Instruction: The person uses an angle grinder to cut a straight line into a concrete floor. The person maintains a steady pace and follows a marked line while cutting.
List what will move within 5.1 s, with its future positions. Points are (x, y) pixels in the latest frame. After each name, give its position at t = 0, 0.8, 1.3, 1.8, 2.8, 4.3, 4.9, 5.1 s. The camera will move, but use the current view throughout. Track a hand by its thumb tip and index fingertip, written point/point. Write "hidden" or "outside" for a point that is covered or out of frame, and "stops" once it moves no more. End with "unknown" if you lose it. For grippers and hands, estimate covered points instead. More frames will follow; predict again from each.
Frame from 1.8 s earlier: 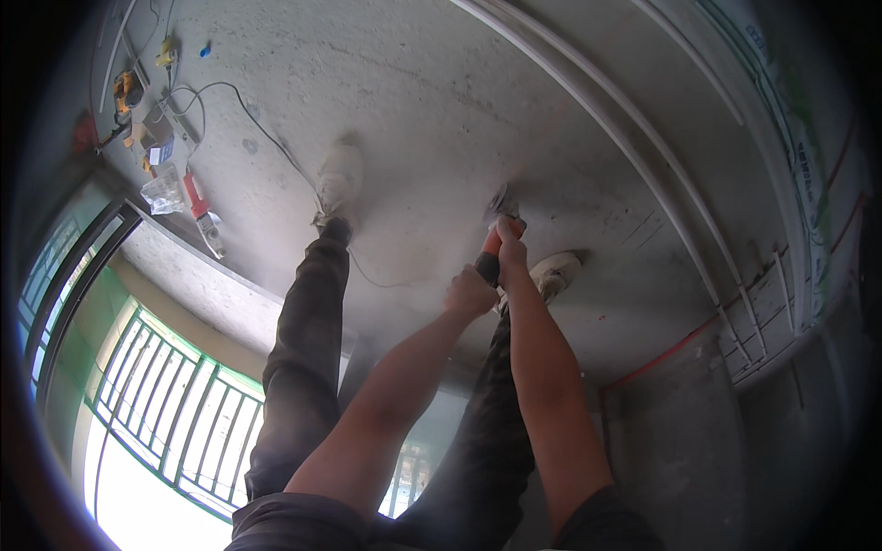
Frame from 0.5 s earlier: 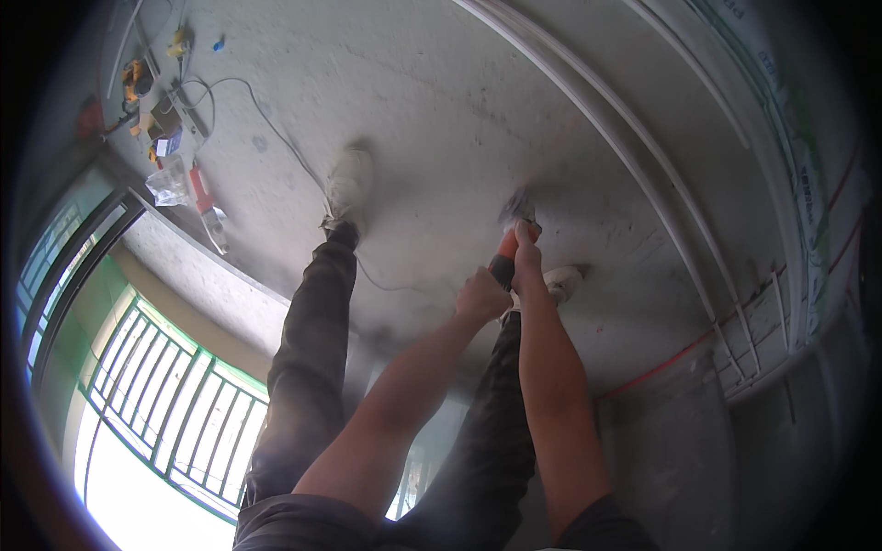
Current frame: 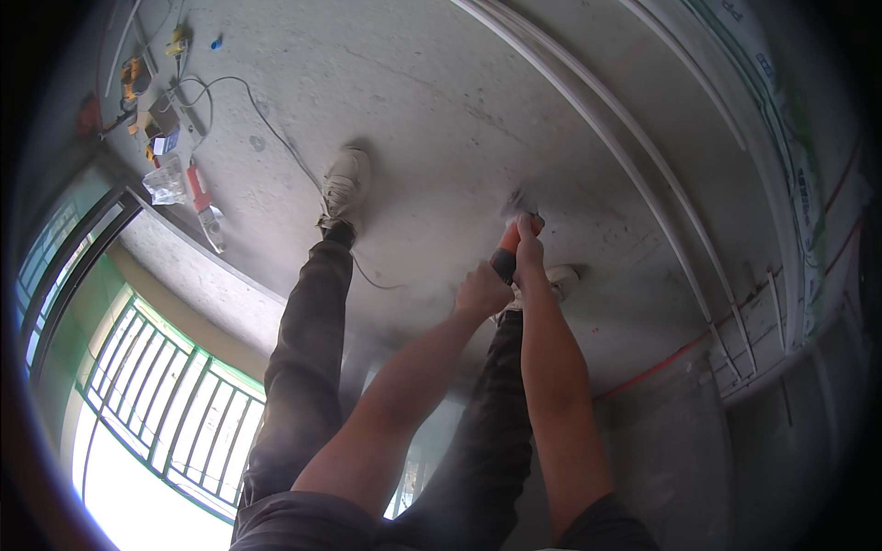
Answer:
orange and black angle grinder: (513, 238) (517, 230) (522, 227) (527, 220) (541, 203) (552, 194) stops
left hand: (504, 290)/(487, 275) (513, 288)/(495, 269) (517, 284)/(498, 262) (520, 277)/(505, 260) (534, 262)/(515, 242) (544, 254)/(526, 233) stops
right hand: (523, 213)/(512, 227) (530, 207)/(518, 220) (536, 202)/(522, 215) (541, 193)/(529, 207) (555, 179)/(540, 190) (566, 168)/(551, 181) stops

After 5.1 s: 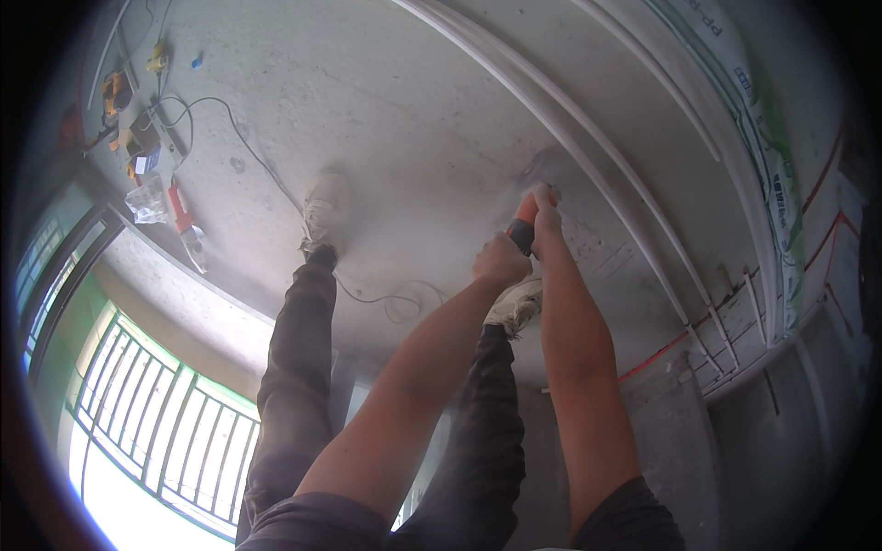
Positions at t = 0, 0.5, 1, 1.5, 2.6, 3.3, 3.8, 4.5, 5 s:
orange and black angle grinder: (528, 209) (526, 223) (523, 230) (515, 262) (457, 286) (452, 294) (459, 286) (466, 281) (468, 276)
left hand: (521, 269)/(504, 249) (517, 268)/(513, 253) (511, 279)/(505, 257) (444, 377)/(443, 357) (452, 338)/(433, 316) (447, 343)/(430, 320) (456, 337)/(437, 315) (460, 329)/(444, 313) (461, 326)/(447, 309)
right hand: (542, 184)/(529, 198) (528, 205)/(520, 213) (526, 203)/(512, 216) (531, 235)/(511, 243) (464, 266)/(456, 274) (461, 273)/(455, 281) (469, 266)/(458, 272) (475, 259)/(465, 266) (477, 255)/(465, 262)

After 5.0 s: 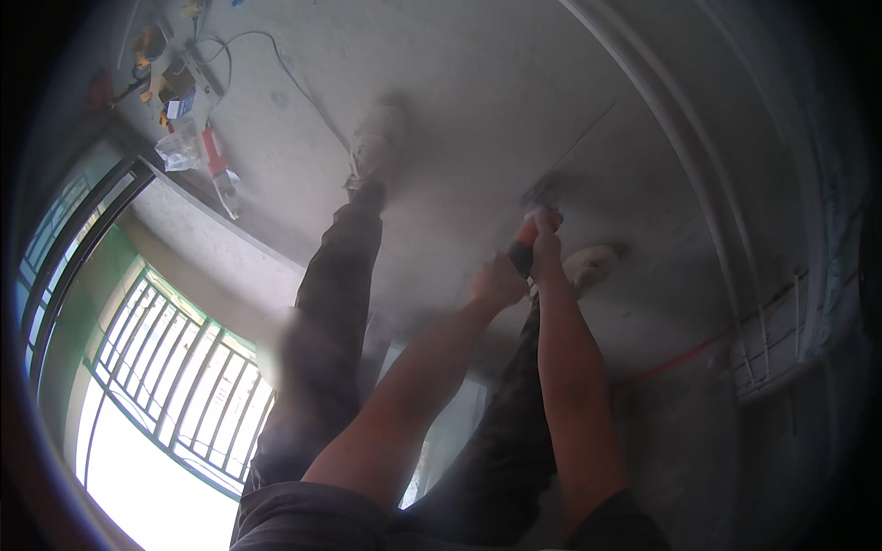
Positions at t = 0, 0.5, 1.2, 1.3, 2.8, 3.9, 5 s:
orange and black angle grinder: (529, 233) (529, 232) (538, 224) (538, 222) (528, 236) (558, 209) (579, 190)
left hand: (518, 286)/(503, 267) (520, 282)/(503, 267) (527, 276)/(510, 262) (528, 275)/(512, 260) (519, 287)/(503, 268) (551, 263)/(530, 244) (569, 246)/(546, 229)
right hand: (540, 210)/(525, 218) (543, 208)/(528, 219) (552, 202)/(537, 213) (553, 200)/(538, 212) (541, 211)/(526, 220) (570, 182)/(556, 195) (589, 166)/(572, 179)

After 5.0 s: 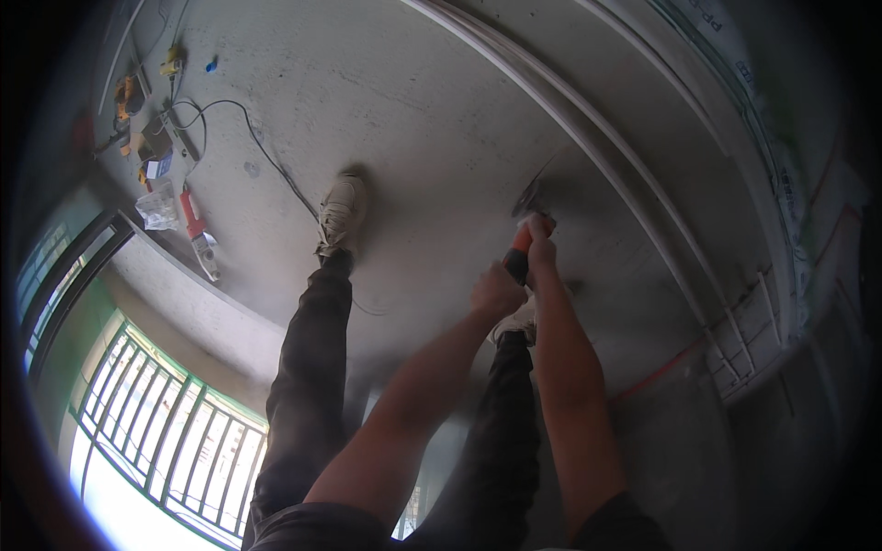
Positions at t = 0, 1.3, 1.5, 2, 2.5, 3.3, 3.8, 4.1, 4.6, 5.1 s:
orange and black angle grinder: (525, 237) (530, 227) (526, 234) (511, 252) (521, 238) (510, 252) (523, 235) (522, 235) (505, 252) (480, 292)
left hand: (520, 289)/(498, 276) (525, 283)/(506, 267) (520, 290)/(501, 274) (508, 304)/(489, 287) (511, 289)/(496, 265) (497, 303)/(486, 281) (511, 291)/(499, 266) (512, 291)/(497, 264) (499, 304)/(486, 279) (467, 345)/(455, 321)
right hand: (532, 213)/(519, 227) (541, 201)/(529, 218) (535, 208)/(521, 224) (521, 225)/(510, 236) (531, 212)/(524, 217) (517, 230)/(514, 234) (534, 210)/(526, 217) (533, 210)/(526, 216) (518, 226)/(509, 233) (492, 277)/(482, 280)

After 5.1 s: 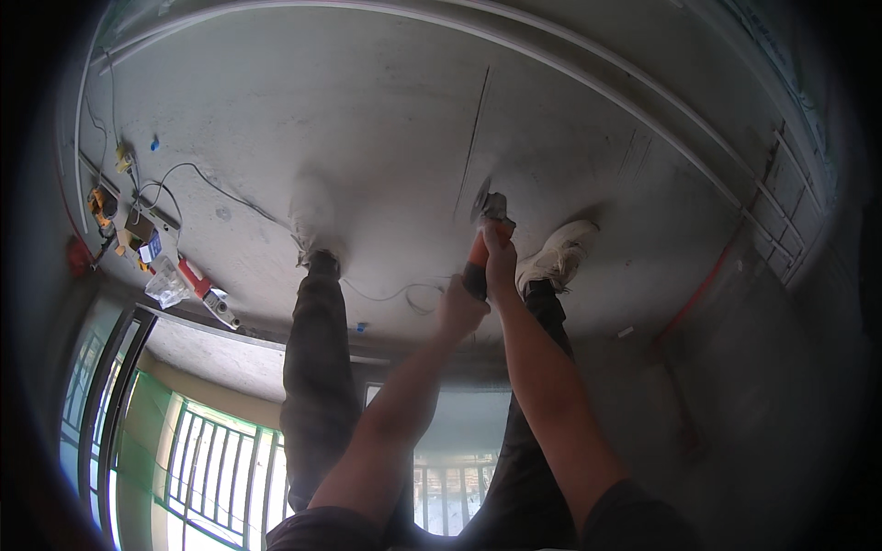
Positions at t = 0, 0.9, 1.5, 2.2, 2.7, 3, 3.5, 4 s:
orange and black angle grinder: (482, 245) (484, 258) (484, 260) (486, 261) (487, 257) (492, 248) (499, 237) (508, 220)
left hand: (487, 305)/(468, 285) (495, 313)/(474, 298) (498, 313)/(476, 300) (502, 312)/(477, 301) (497, 311)/(478, 295) (502, 302)/(483, 283) (508, 291)/(488, 274) (514, 275)/(493, 255)
right hand: (487, 224)/(482, 232) (483, 243)/(485, 252) (486, 243)/(485, 251) (486, 243)/(487, 249) (487, 238)/(487, 239) (494, 227)/(489, 228) (501, 214)/(497, 212) (510, 197)/(505, 197)

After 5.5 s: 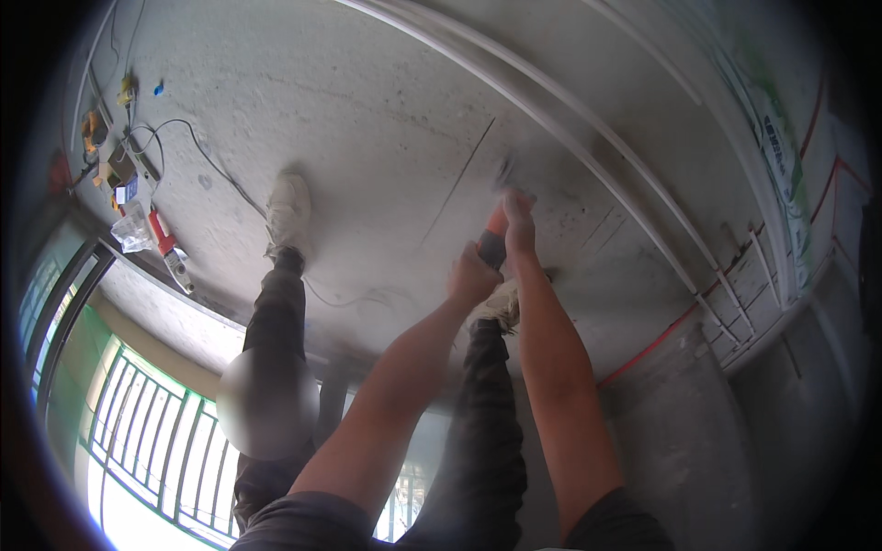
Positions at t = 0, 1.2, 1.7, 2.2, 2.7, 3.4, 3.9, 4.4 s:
orange and black angle grinder: (499, 220) (514, 207) (516, 206) (511, 211) (469, 286) (434, 301) (436, 291) (437, 287)
left hand: (496, 276)/(481, 250) (511, 264)/(494, 242) (515, 263)/(496, 241) (512, 263)/(507, 242) (464, 348)/(450, 326) (423, 358)/(408, 326) (446, 341)/(426, 325) (444, 337)/(426, 320)
right hand: (512, 195)/(502, 201) (523, 178)/(516, 187) (525, 177)/(520, 185) (521, 179)/(517, 183) (478, 268)/(470, 271) (438, 282)/(442, 289) (439, 274)/(440, 281) (442, 267)/(444, 273)

